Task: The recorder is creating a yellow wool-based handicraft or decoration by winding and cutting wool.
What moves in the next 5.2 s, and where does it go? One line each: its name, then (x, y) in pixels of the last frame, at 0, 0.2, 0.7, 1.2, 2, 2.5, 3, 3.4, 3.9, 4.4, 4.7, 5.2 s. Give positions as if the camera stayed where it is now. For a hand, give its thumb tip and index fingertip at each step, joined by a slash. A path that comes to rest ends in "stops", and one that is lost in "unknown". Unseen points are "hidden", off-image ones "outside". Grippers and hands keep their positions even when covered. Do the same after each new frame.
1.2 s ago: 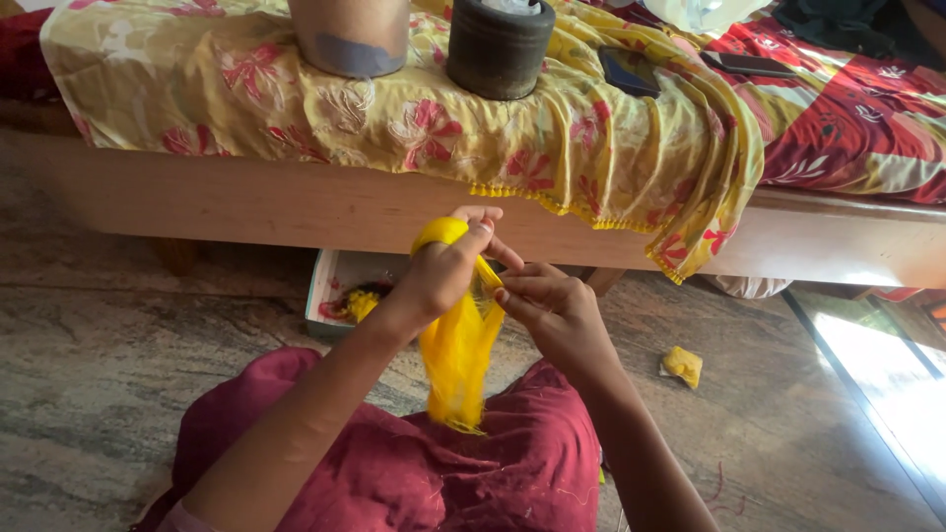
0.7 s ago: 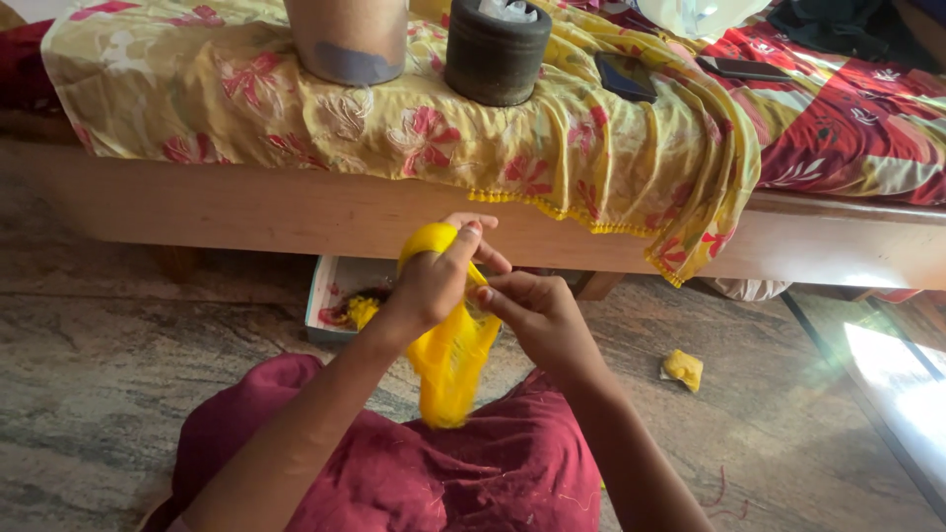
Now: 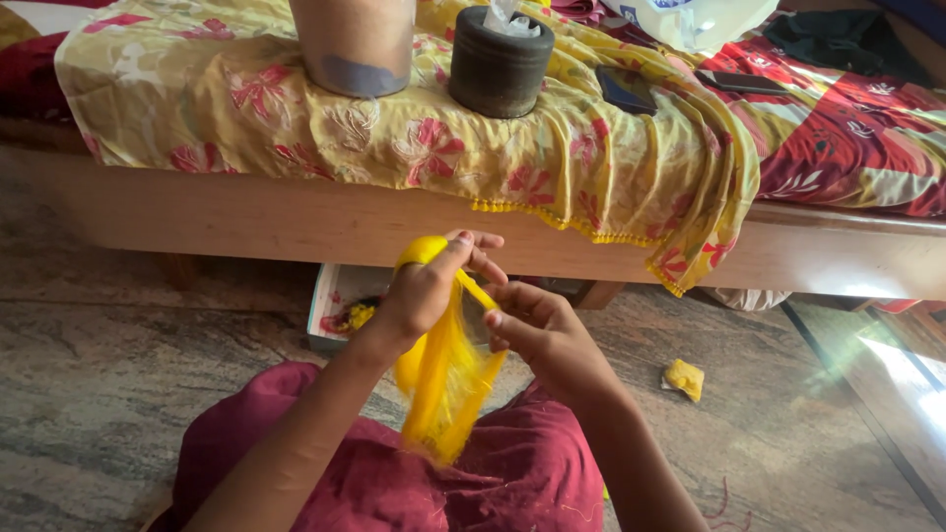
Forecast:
yellow wool bundle: (442, 343) (445, 344) (441, 351) (436, 336) (414, 366) (413, 371) (392, 345) (438, 345) (393, 336) (376, 315) (389, 315) (462, 358)
left hand: (461, 234)/(494, 258) (463, 238)/(494, 252) (461, 242)/(491, 257) (453, 228)/(489, 262) (498, 327)/(548, 339) (512, 337)/(524, 338) (477, 263)/(489, 281) (508, 334)/(515, 297) (420, 237)/(446, 254) (394, 220)/(429, 246) (414, 224)/(442, 259) (520, 297)/(523, 320)
right hand: (491, 315)/(480, 306) (477, 322)/(470, 312) (479, 316)/(469, 304) (482, 337)/(467, 337) (499, 522)/(446, 465) (474, 526)/(431, 522) outside (504, 354)/(492, 336) (514, 404)/(502, 406) (570, 492)/(563, 497) (592, 511)/(582, 517) (507, 384)/(488, 382)

